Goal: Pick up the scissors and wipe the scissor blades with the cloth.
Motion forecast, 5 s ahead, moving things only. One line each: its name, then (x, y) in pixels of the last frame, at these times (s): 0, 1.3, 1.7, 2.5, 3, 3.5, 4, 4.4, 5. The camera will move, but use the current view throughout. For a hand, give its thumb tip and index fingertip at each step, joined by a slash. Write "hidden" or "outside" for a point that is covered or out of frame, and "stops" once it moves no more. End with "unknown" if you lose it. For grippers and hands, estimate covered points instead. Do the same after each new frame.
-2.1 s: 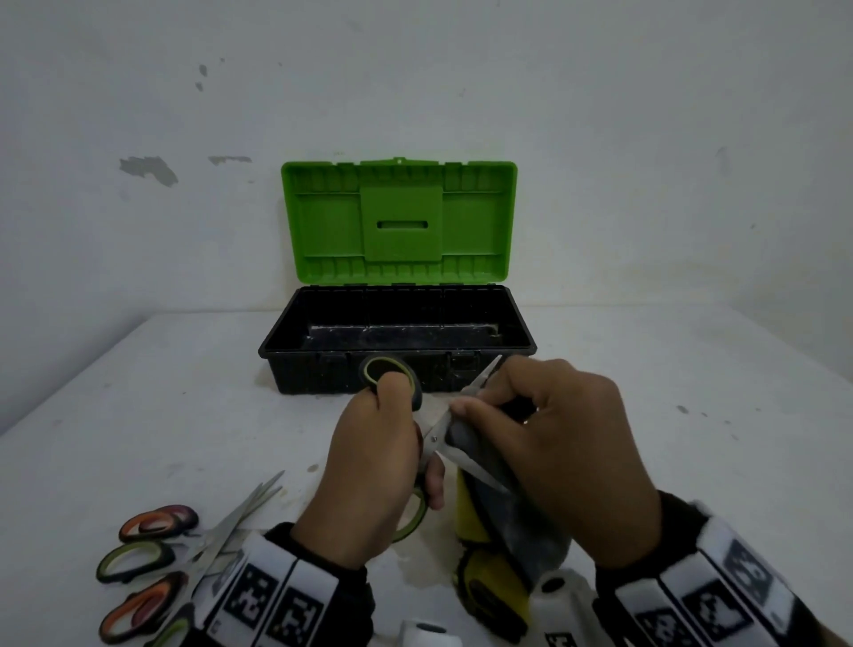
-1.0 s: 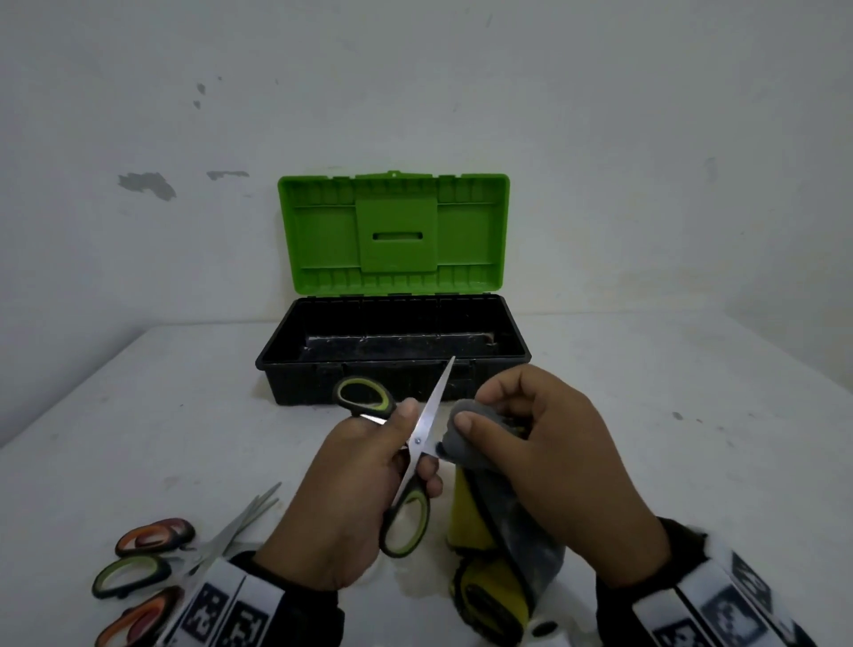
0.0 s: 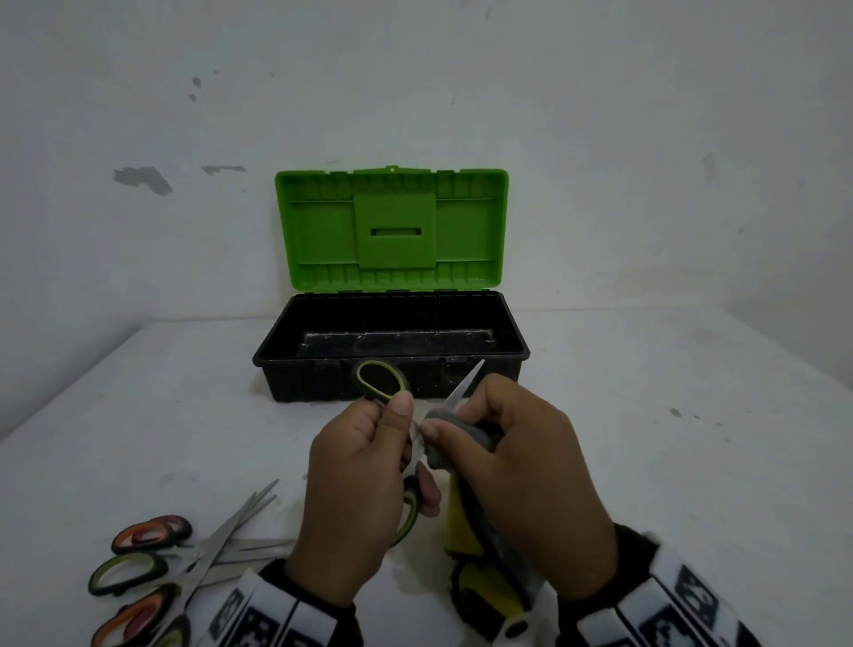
small green-and-black scissors: (416, 434) (437, 433) (435, 425) (418, 429) (418, 431) (421, 438) (373, 419) (419, 450) (438, 492)
grey-and-yellow cloth: (482, 536) (503, 517) (499, 516) (512, 492) (502, 515) (503, 520) (540, 515) (516, 529) (508, 487)
left hand: (406, 395)/(417, 443) (433, 393)/(439, 438) (439, 406)/(443, 441) (407, 383)/(412, 435) (397, 382)/(403, 418) (403, 383)/(414, 421) (350, 376)/(358, 408) (402, 403)/(411, 435) (431, 438)/(428, 475)
right hand: (426, 427)/(452, 436) (465, 394)/(489, 412) (457, 388)/(481, 411) (495, 365)/(515, 383) (445, 411)/(475, 424) (451, 415)/(483, 429) (529, 392)/(555, 409) (465, 424)/(495, 427) (505, 350)/(533, 360)

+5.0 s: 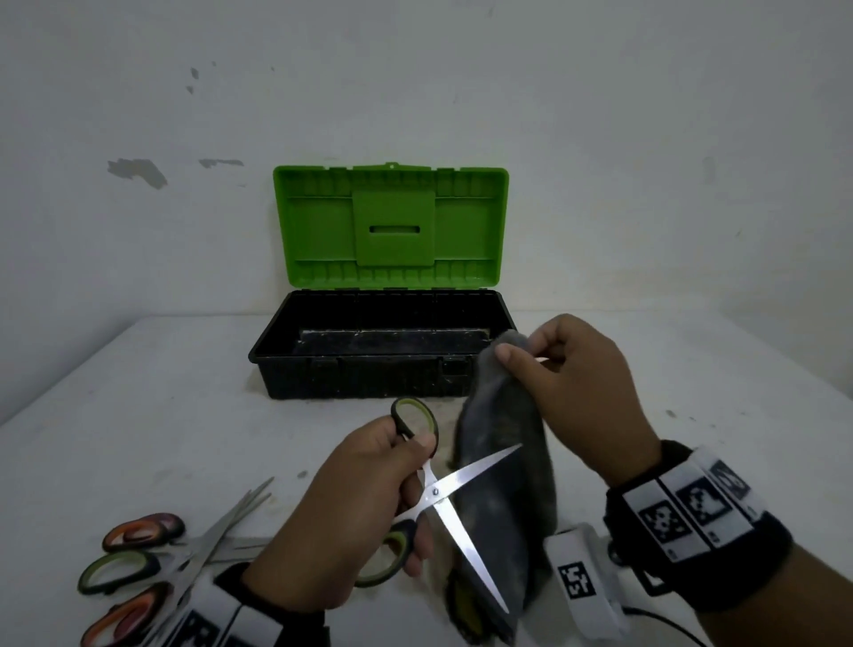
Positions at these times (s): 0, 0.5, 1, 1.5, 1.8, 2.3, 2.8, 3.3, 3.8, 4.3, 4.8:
small green-and-black scissors: (435, 492) (421, 473) (432, 469) (442, 470) (426, 463) (400, 438) (407, 444) (422, 442) (396, 407) (404, 415) (399, 422)
grey-and-yellow cloth: (504, 487) (477, 538) (480, 545) (488, 543) (509, 524) (514, 470) (473, 495) (477, 506) (477, 502) (491, 462) (468, 506)
left hand: (427, 438)/(424, 474) (414, 418)/(406, 455) (437, 425)/(431, 444) (451, 425)/(446, 447) (428, 413)/(425, 438) (375, 400)/(382, 430) (384, 393)/(394, 425) (404, 395)/(407, 431) (362, 364)/(377, 395) (372, 373)/(383, 410) (369, 378)/(380, 415)
right hand: (502, 350)/(530, 360) (470, 459)/(466, 438) (437, 485)/(445, 484) (446, 476)/(459, 487) (487, 444)/(495, 451) (533, 371)/(550, 383) (445, 448)/(444, 439) (435, 451)/(436, 473) (453, 443)/(449, 467) (490, 384)/(488, 408) (438, 452)/(451, 446)

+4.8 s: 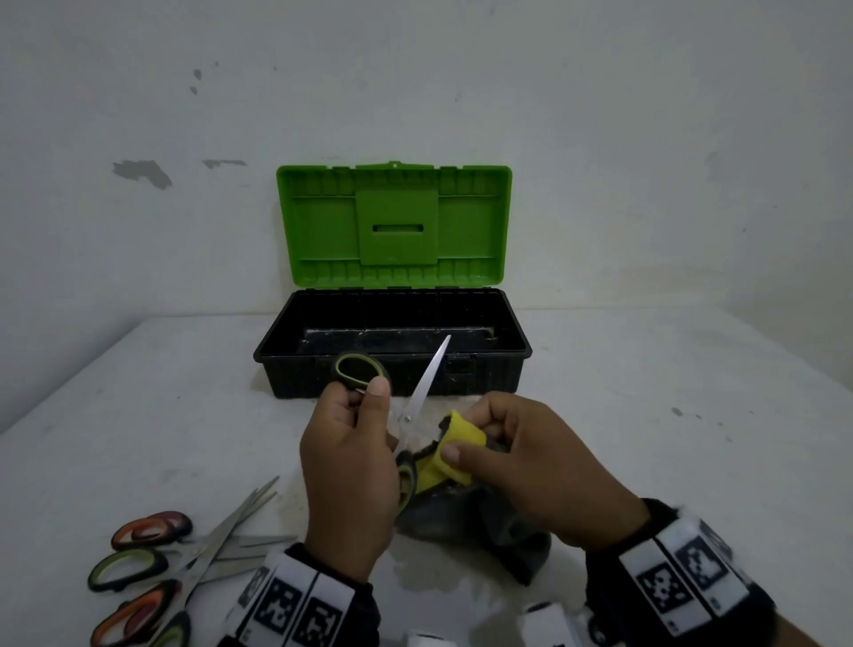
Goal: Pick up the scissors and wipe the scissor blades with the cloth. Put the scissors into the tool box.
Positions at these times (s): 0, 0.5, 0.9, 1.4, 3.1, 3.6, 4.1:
small green-and-black scissors: (405, 420) (372, 390) (396, 373) (402, 387) hidden hidden hidden
grey-and-yellow cloth: (475, 504) (506, 500) (510, 482) stops
left hand: (375, 376)/(386, 413) (332, 359)/(351, 389) (355, 364)/(372, 366) (338, 393)/(347, 383) unknown
right hand: (444, 450)/(457, 444) (499, 439)/(505, 432) (426, 404)/(423, 431) (439, 412)/(437, 428) unknown

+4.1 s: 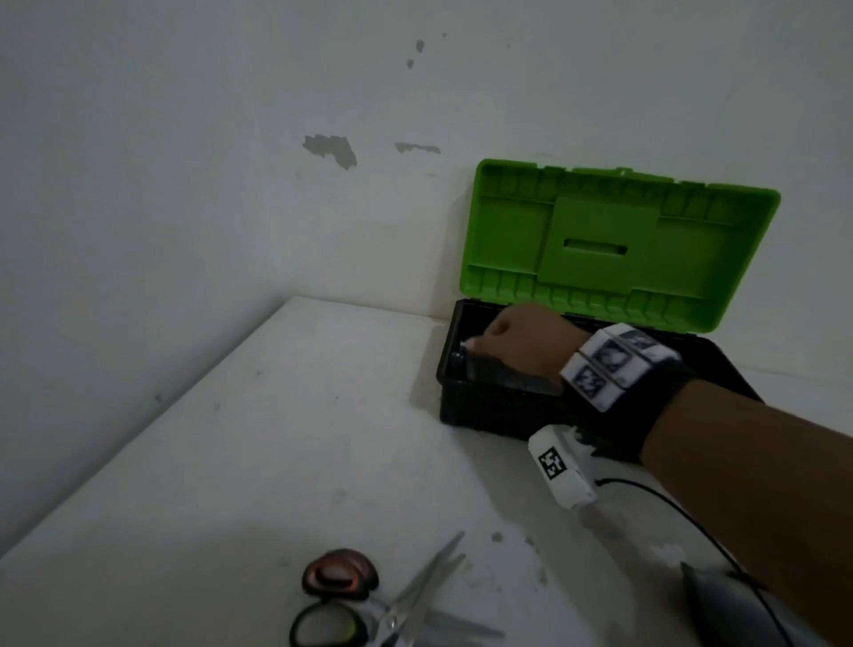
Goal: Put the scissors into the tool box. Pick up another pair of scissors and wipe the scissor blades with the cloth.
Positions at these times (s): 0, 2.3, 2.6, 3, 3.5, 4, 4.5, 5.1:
grey-and-yellow cloth: (740, 611) (740, 611) (740, 611) (740, 611) (782, 633) outside outside outside
larger green-and-black scissors: (397, 619) hidden outside outside (834, 643) (844, 577) (831, 587) outside

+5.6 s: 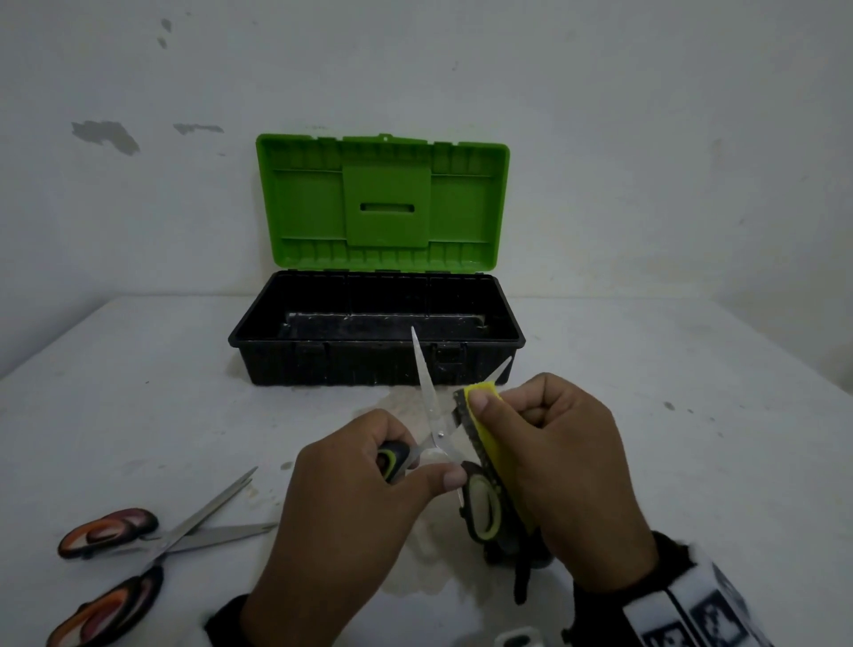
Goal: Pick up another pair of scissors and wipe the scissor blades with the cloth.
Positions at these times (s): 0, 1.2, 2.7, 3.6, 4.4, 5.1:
grey-and-yellow cloth: (507, 487) (554, 465) (694, 532) (587, 552) (622, 544) (630, 522)
larger green-and-black scissors: (440, 435) (444, 446) (471, 465) (463, 442) (456, 447) (454, 451)
left hand: (473, 472)/(413, 472) (480, 496)/(427, 465) (511, 521)/(455, 507) (503, 481)/(439, 481) (485, 515)/(436, 494) (482, 515)/(433, 495)
right hand: (475, 395)/(493, 418) (502, 381)/(516, 413) (525, 411)/(546, 439) (489, 433)/(501, 449) (519, 381)/(525, 415) (530, 372)/(537, 409)

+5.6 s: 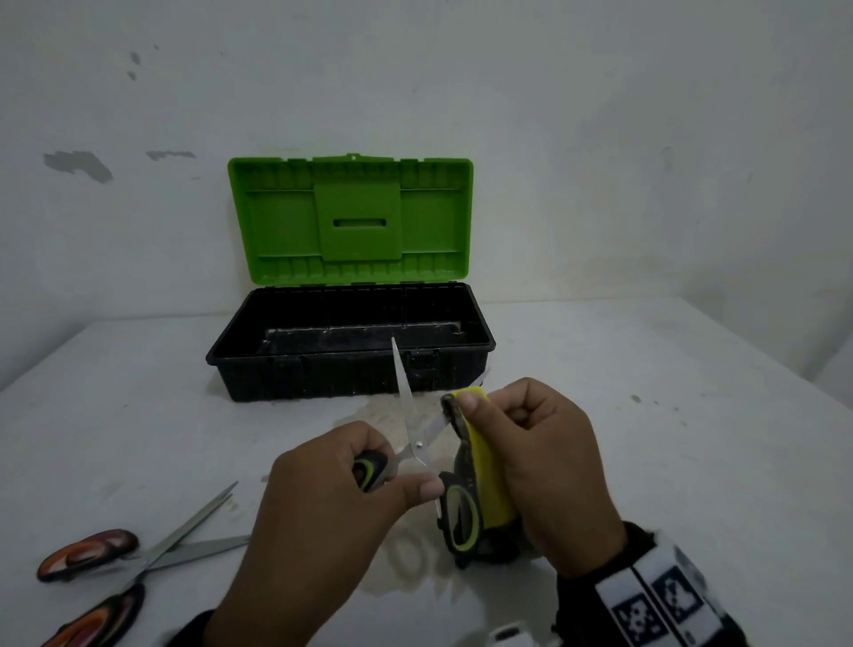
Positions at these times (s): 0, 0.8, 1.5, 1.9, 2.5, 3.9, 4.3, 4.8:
grey-and-yellow cloth: (488, 476) (545, 491) (500, 499) (477, 495) (468, 493) (491, 471) (517, 468) (477, 482)
left hand: (451, 484)/(392, 485) (369, 434)/(382, 444) (365, 393)/(402, 420) (372, 382)/(397, 411) (383, 394)/(395, 422) (377, 382)/(389, 422) (370, 383)/(382, 422) (399, 388)/(400, 406)
right hand: (462, 396)/(479, 419) (572, 378)/(573, 400) (477, 445)/(470, 434) (440, 452)/(456, 438) (426, 428)/(457, 441) (469, 368)/(494, 395) (510, 344)/(528, 374) (430, 406)/(458, 417)

